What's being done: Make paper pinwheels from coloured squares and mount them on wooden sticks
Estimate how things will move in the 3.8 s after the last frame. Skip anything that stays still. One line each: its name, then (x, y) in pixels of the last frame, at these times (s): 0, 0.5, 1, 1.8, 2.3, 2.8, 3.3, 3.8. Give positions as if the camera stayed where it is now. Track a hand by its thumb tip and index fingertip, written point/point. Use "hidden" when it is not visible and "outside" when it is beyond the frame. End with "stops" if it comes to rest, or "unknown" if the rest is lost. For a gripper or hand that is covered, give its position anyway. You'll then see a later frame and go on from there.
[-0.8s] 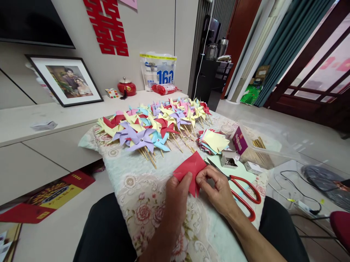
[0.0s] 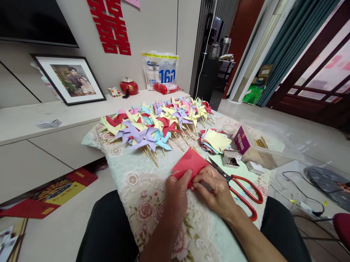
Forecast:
red paper square: (190, 167) (192, 167) (193, 166) (195, 167) (196, 167) (194, 167) (200, 176) (203, 183)
left hand: (194, 170)/(194, 178) (195, 171)/(194, 175) (196, 172)/(195, 175) (198, 174)/(199, 174) (200, 171)/(199, 171) (198, 172)/(196, 176) (198, 178)/(195, 184) (200, 184)/(199, 192)
right hand: (197, 182)/(193, 187) (199, 181)/(198, 189) (202, 178)/(201, 183) (202, 177)/(202, 180) (201, 176)/(203, 179) (200, 176)/(201, 180) (217, 167)/(217, 151) (207, 182)/(206, 155)

